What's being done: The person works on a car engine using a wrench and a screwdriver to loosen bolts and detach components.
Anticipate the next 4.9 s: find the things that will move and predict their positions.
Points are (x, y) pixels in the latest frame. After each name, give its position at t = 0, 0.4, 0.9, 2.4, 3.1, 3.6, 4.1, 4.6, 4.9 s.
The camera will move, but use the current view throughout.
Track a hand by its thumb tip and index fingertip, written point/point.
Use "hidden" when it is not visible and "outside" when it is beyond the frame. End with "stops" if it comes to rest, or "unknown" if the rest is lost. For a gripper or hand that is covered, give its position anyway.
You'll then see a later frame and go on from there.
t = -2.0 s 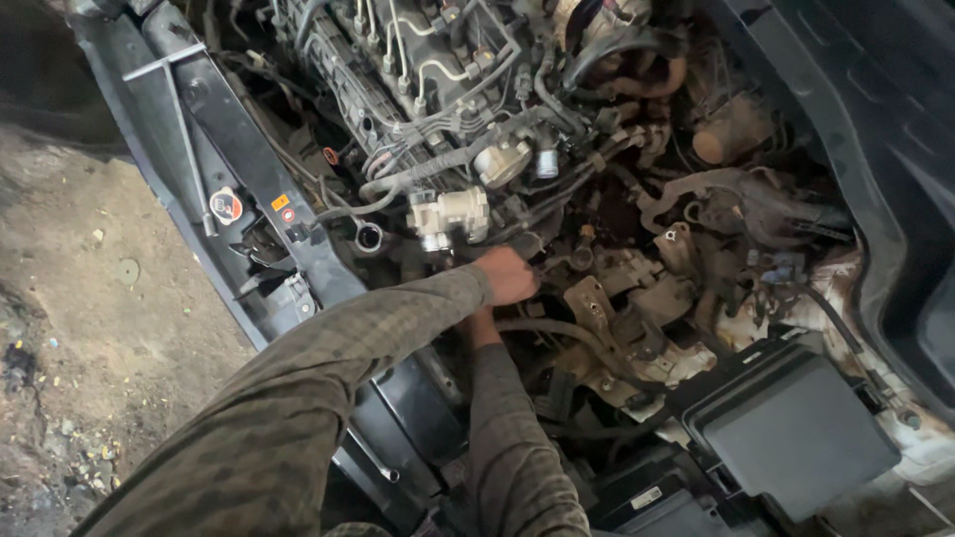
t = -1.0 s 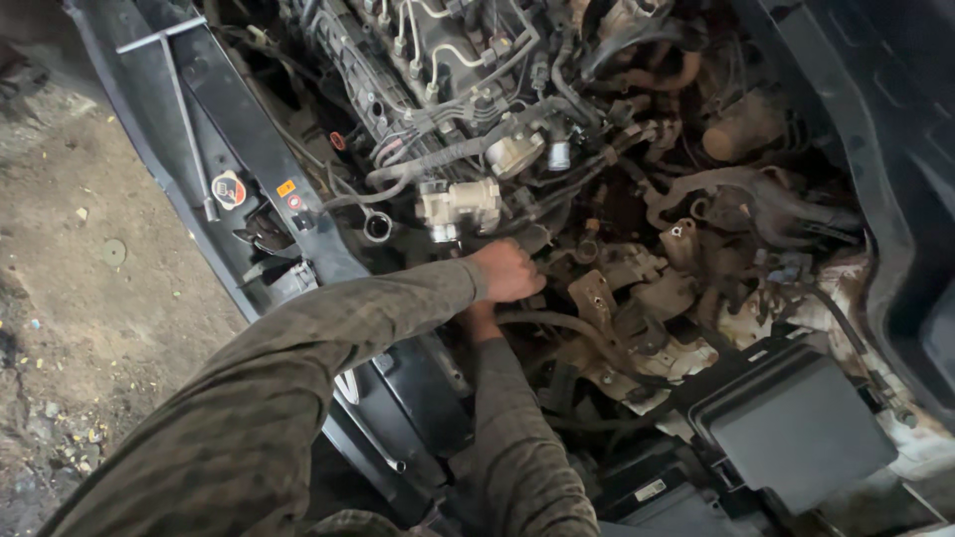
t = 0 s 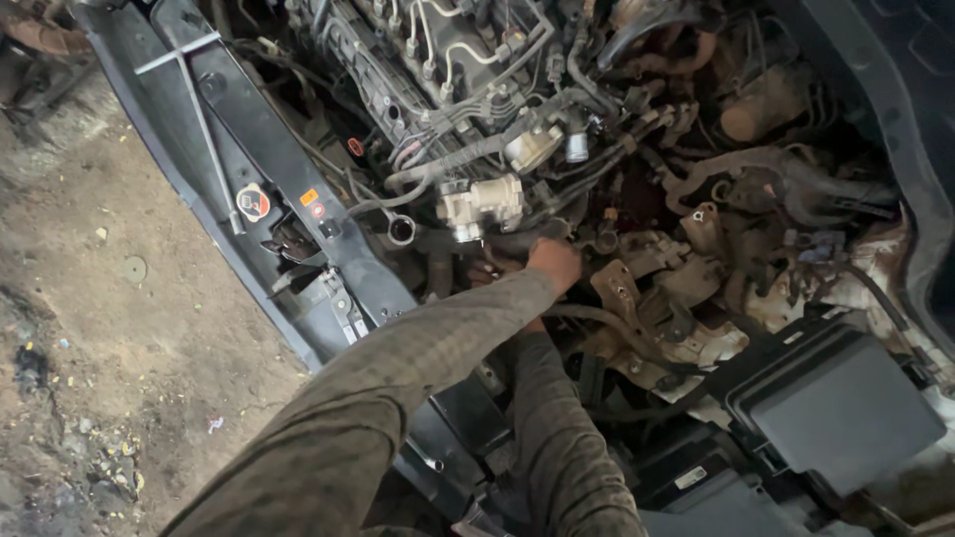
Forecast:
left hand: (572, 265)/(568, 263) (519, 281)/(516, 274) (497, 276)/(490, 272) (479, 267)/(478, 262) (486, 265)/(488, 255) stops
right hand: (491, 248)/(478, 248) (480, 252)/(466, 249) (493, 241)/(477, 237) (503, 271)/(510, 271) (528, 255)/(534, 253) (512, 254)/(523, 255) (507, 253)/(517, 264) (510, 266)/(520, 264) (550, 244)/(544, 248)

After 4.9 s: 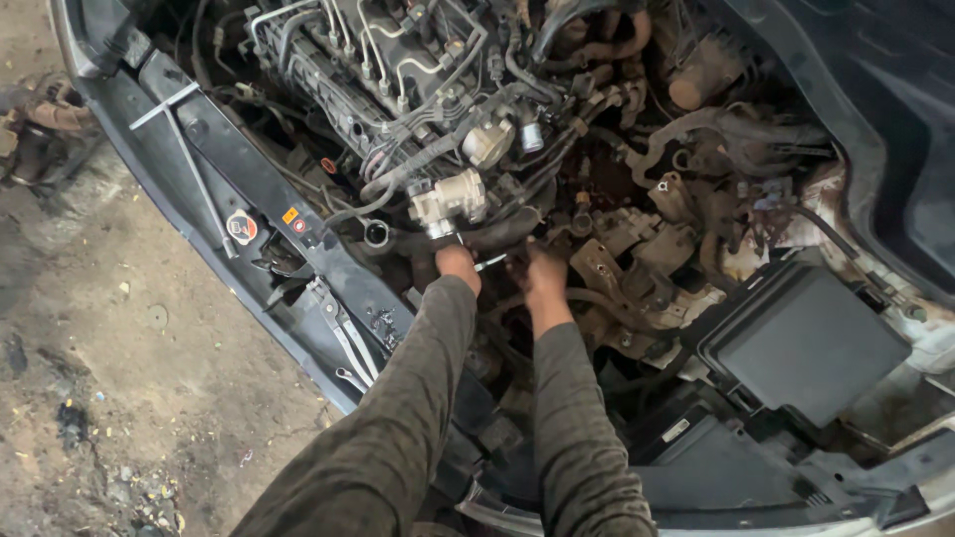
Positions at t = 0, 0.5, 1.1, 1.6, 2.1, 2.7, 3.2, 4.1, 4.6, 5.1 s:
ratchet wrench with chrome socket extension: (480, 263) (466, 249) (463, 255) (474, 262) (472, 266) (469, 262) (469, 262) hidden hidden (458, 246)
left hand: (471, 259)/(470, 259) (471, 264)/(467, 260) (470, 245)/(467, 247) (466, 254)/(460, 246) (465, 257)/(462, 245) (460, 252)/(458, 246) (460, 261)/(455, 246) (480, 268)/(476, 267) (477, 268)/(472, 257) (463, 267)/(458, 244)
right hand: (526, 234)/(522, 239) (488, 241)/(495, 239) (474, 263)/(488, 256) (503, 240)/(507, 241) (506, 243)/(505, 241) (476, 275)/(478, 258) (485, 275)/(481, 248) outside (531, 223)/(537, 239) (468, 256)/(467, 251)

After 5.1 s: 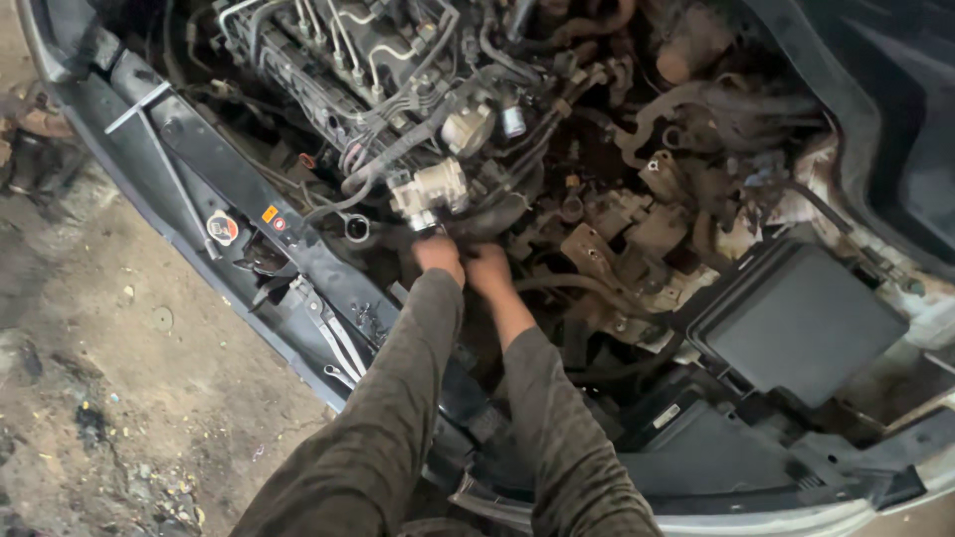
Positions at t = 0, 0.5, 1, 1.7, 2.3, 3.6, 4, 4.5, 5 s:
left hand: (454, 257)/(449, 233) (443, 240)/(444, 232) (434, 225)/(425, 229) (438, 226)/(426, 224) (438, 233)/(432, 238) (436, 269)/(432, 254) (447, 259)/(422, 251) (438, 263)/(432, 256) (442, 236)/(429, 243)
right hand: (457, 246)/(457, 241) (451, 253)/(447, 246) (444, 253)/(447, 247) (446, 259)/(447, 253) (488, 196)/(462, 199) (490, 162)/(435, 187) (495, 166)/(425, 184) (492, 167)/(421, 185) (491, 163)/(419, 177)

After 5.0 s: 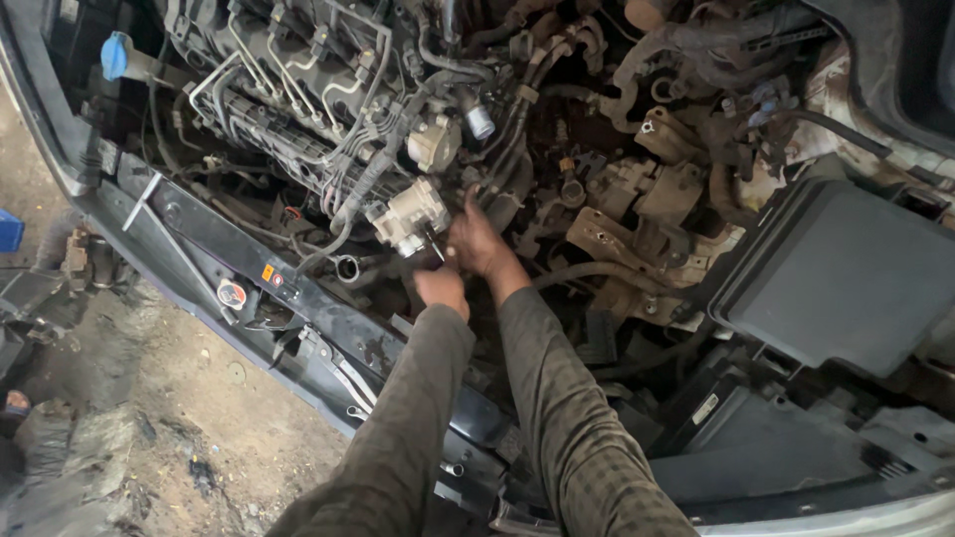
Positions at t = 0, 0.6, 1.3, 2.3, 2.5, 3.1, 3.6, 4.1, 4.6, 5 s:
ratchet wrench with chrome socket extension: (437, 251) (437, 254) (435, 248) (435, 250) (433, 254) (442, 255) (441, 250) (428, 263) (416, 290) (444, 273)
left hand: (447, 248)/(437, 258) (446, 245)/(452, 256) (447, 247)/(448, 254) (444, 257)/(448, 261) (435, 259)/(437, 257) (448, 263)/(447, 264) (440, 269)/(438, 265) (425, 272)/(434, 273) (423, 289)/(432, 289) (436, 282)/(452, 285)
right hand: (468, 167)/(398, 201) (469, 172)/(406, 204) (467, 171)/(400, 210) (447, 191)/(419, 217) (448, 200)/(421, 217) (452, 198)/(424, 207) (493, 222)/(474, 237) (470, 231)/(457, 216) (436, 304)/(428, 293) (452, 307)/(447, 290)

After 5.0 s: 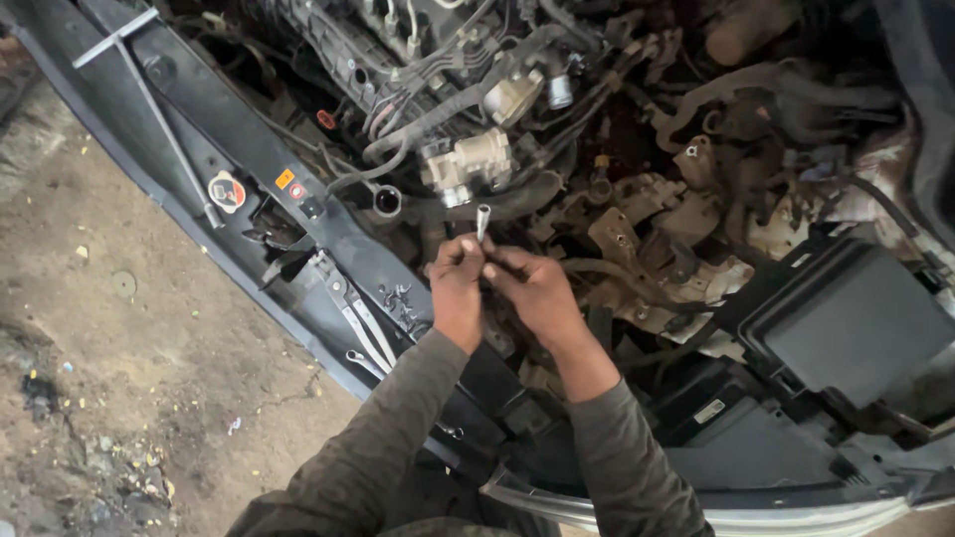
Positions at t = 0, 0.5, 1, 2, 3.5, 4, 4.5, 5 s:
ratchet wrench with chrome socket extension: (482, 234) (472, 248) (448, 216) (441, 198) hidden hidden hidden hidden
left hand: (471, 242)/(483, 248) (451, 231)/(441, 238) (453, 242)/(449, 247) (437, 221)/(439, 227) (464, 223)/(436, 218) (460, 216)/(443, 212) stops
right hand: (486, 271)/(480, 252) (482, 267)/(483, 257) (472, 243)/(460, 239) (463, 239)/(455, 232) (465, 248)/(460, 241) stops

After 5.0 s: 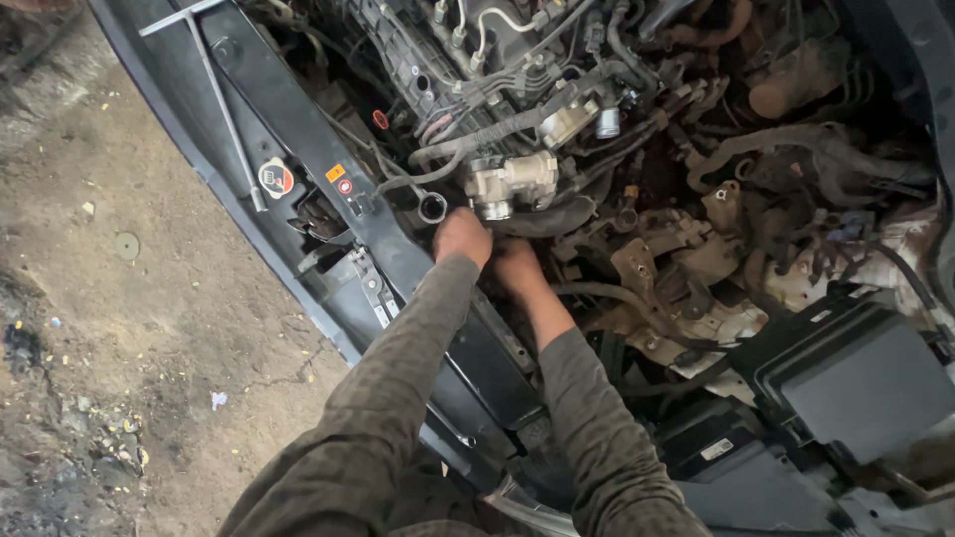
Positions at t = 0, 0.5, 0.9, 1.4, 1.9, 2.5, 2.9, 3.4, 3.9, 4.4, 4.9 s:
left hand: (492, 228)/(469, 221) (491, 224)/(468, 217) (482, 222)/(468, 218) (478, 214)/(476, 212) (474, 207)/(475, 212) (465, 198)/(471, 192) (471, 201)/(475, 205) (465, 247)/(467, 212) (472, 235)/(468, 228) stops

